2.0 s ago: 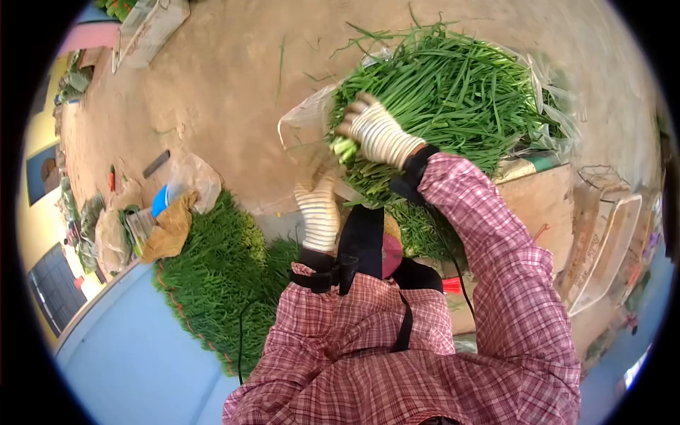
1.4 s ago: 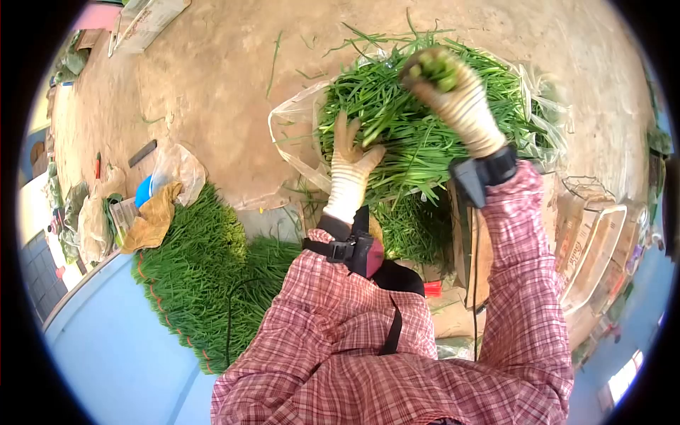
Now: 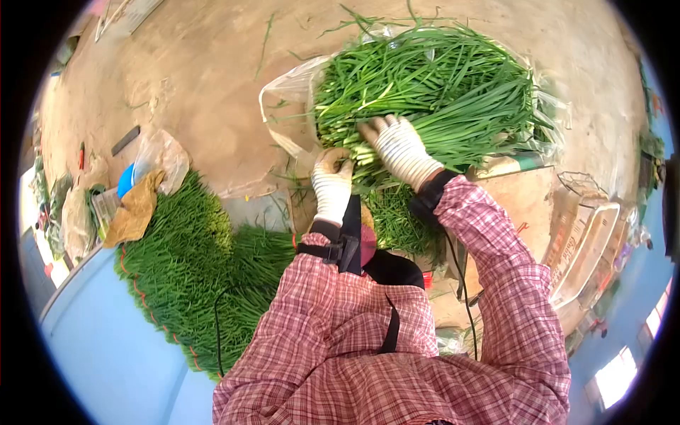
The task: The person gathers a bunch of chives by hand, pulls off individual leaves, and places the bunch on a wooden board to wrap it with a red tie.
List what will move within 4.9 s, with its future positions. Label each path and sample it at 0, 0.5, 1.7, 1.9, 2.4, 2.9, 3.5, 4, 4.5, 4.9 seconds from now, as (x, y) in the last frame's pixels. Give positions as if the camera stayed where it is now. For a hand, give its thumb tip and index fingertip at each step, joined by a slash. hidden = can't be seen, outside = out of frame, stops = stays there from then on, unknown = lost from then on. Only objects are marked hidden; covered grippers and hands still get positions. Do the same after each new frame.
bunch of green chives: (441, 127) (417, 117) (495, 108) (503, 115) (668, 221) (565, 316) (475, 267) (490, 320) (488, 328) (489, 341)
left hand: (347, 159)/(345, 151) (376, 146)/(350, 110) (478, 155)/(449, 97) (410, 114)/(408, 106) (367, 115)/(328, 80) (611, 334)/(595, 287) (454, 288)/(496, 246) (469, 322)/(513, 313) (474, 327)/(503, 324) (481, 338)/(501, 338)
right hand: (377, 139)/(364, 122) (398, 122)/(395, 90) (472, 114)/(488, 73) (489, 106)/(507, 70) unknown

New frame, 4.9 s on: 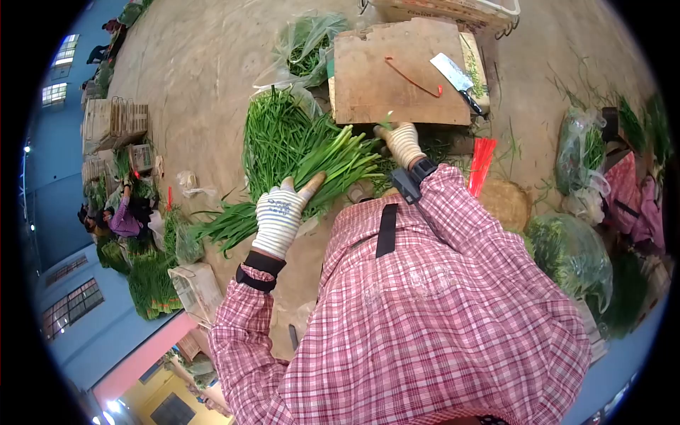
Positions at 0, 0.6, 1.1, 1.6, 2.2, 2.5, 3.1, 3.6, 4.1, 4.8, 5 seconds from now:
bunch of green chives: (300, 191) (297, 195) (303, 192) (304, 199) (309, 194) (311, 194) (315, 197) (303, 205) (311, 207) (309, 204) (311, 200)
left hand: (296, 197)/(319, 171) (296, 206)/(311, 176) (281, 203)/(309, 170) (289, 213)/(310, 176) (300, 213)/(307, 176) (309, 214)/(308, 181) (320, 218)/(322, 200) (308, 223)/(311, 210) (317, 224)/(316, 210) (314, 226)/(316, 208) (318, 224)/(318, 204)
right hand: (379, 125)/(384, 125) (376, 120)/(375, 119) (384, 144)/(388, 144) (373, 165)/(370, 156) (375, 149)/(372, 151) (382, 142)/(380, 145) (387, 122)/(383, 125) (364, 141)/(366, 141) (344, 146)/(349, 132) (388, 130)/(387, 128) (363, 169)/(362, 160)

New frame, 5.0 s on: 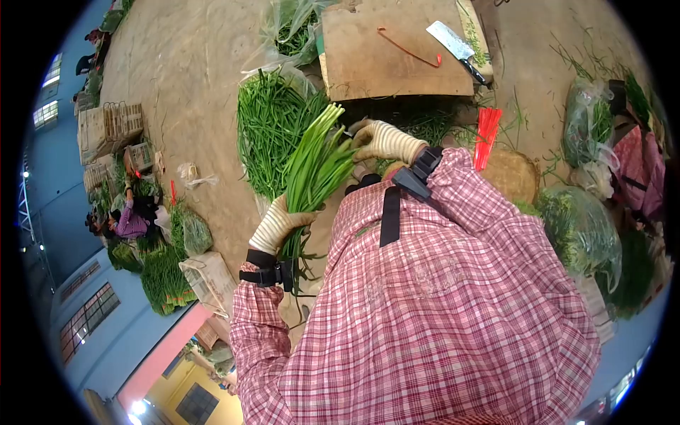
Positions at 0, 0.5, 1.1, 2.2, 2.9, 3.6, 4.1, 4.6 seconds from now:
bunch of green chives: (306, 189) (309, 196) (305, 190) (305, 184) (309, 195) (295, 192) (303, 183) (307, 174)
left hand: (315, 214)/(314, 192) (315, 220)/(315, 193) (310, 217)/(313, 196) (314, 212)/(313, 190) (314, 221)/(310, 189) (302, 218)/(299, 189) (313, 204)/(314, 186) (314, 193)/(318, 184)
right hand: (360, 150)/(359, 140) (348, 158)/(346, 151) (361, 131)/(359, 121) (369, 143)/(361, 127) (368, 153)/(369, 144) (389, 123)/(386, 114) (345, 152)/(348, 142) (343, 148)/(352, 140)

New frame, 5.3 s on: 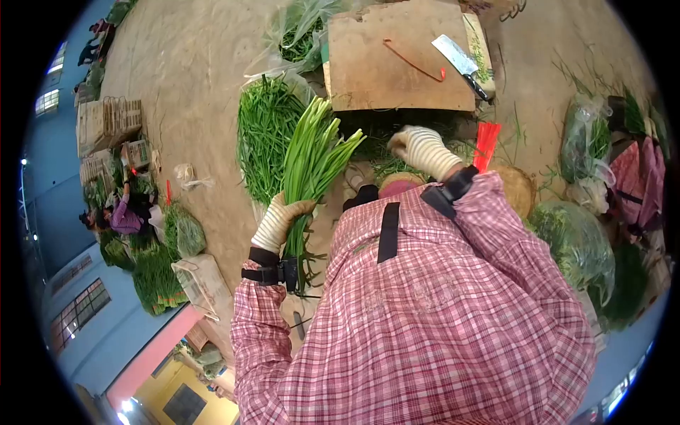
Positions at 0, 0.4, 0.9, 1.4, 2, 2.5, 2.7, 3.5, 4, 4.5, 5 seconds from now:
bunch of green chives: (305, 183) (311, 197) (309, 202) (298, 208) (308, 208) (296, 195) (279, 199) (306, 195) (305, 208) (297, 220) (295, 214)
left hand: (314, 201)/(313, 190) (315, 223)/(317, 200) (313, 230)/(314, 206) (302, 235)/(300, 206) (311, 236)/(309, 205) (296, 230)/(298, 205) (280, 226)/(291, 215) (306, 210)/(315, 209) (312, 226)/(312, 210) (307, 244)/(307, 221) (303, 234)/(304, 212)
right hand: (385, 150)/(381, 146) (372, 168)/(373, 162) (365, 177)/(365, 173) (374, 157)/(373, 142) (344, 172)/(339, 161) (371, 149)/(365, 146) (377, 140)/(379, 127) (354, 145)/(348, 131) (357, 146)/(357, 138) (343, 172)/(338, 166) (367, 135)/(364, 125)

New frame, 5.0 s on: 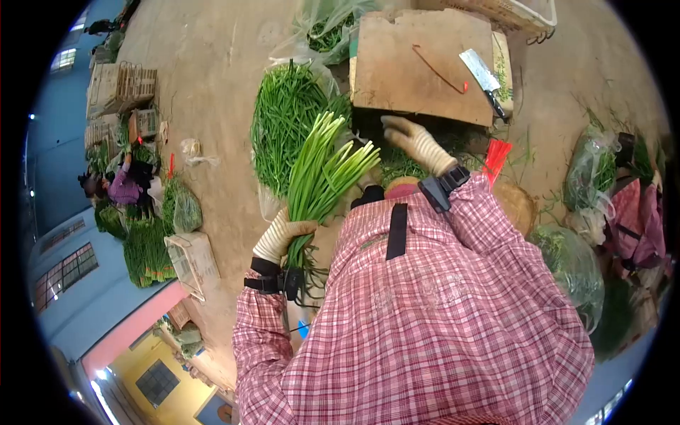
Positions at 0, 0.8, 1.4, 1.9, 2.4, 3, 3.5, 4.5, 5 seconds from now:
bunch of green chives: (310, 200) (397, 75) (330, 83) (324, 79) (307, 78) (338, 66) (362, 62) (416, 45) (464, 67)
left hand: (317, 221)/(319, 200) (328, 174)/(307, 133) (308, 74)/(323, 61) (327, 77)/(348, 53) (356, 85)/(348, 62) (370, 87)/(383, 59) (414, 98)/(399, 75) (434, 109)/(424, 89) (416, 80)/(403, 56)
right hand: (391, 134)/(387, 123) (420, 17)/(410, 22) (454, 72)/(433, 47) (435, 97)/(421, 79) (395, 111)/(396, 101) (405, 152)/(406, 115) (413, 141)/(427, 114) (424, 117)/(428, 88) (426, 92)/(417, 80)

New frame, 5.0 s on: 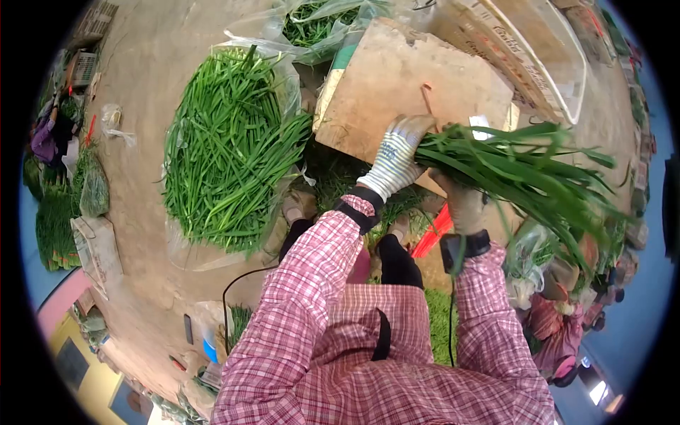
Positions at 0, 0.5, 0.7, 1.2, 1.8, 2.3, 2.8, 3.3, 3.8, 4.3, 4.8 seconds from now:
bunch of green chives: (505, 170) (382, 100) (370, 107) (375, 114) (536, 175) (493, 108) (430, 99) (430, 92) stops
red tie: (428, 106) (428, 106) (428, 106) (428, 106) (441, 134) (422, 129) (436, 136) (426, 124) stops
left hand: (432, 154)/(436, 118) (412, 124)/(409, 104) (394, 115)/(391, 100) (409, 144)/(407, 134) (429, 104)/(441, 98) (412, 115)/(413, 109) (398, 115)/(402, 108) (409, 123)/(406, 113) (269, 220)/(267, 214) (237, 235)/(239, 230) (215, 238)/(213, 233)
right hand: (434, 172)/(432, 153) (453, 116)/(455, 98) (422, 189)/(428, 171) (398, 205)/(425, 161) (527, 200)/(515, 190) (477, 127)/(470, 123) (416, 136)/(417, 136) (437, 147)/(437, 145) (289, 178)/(283, 171) (205, 212)/(199, 209) (229, 216)/(207, 210)

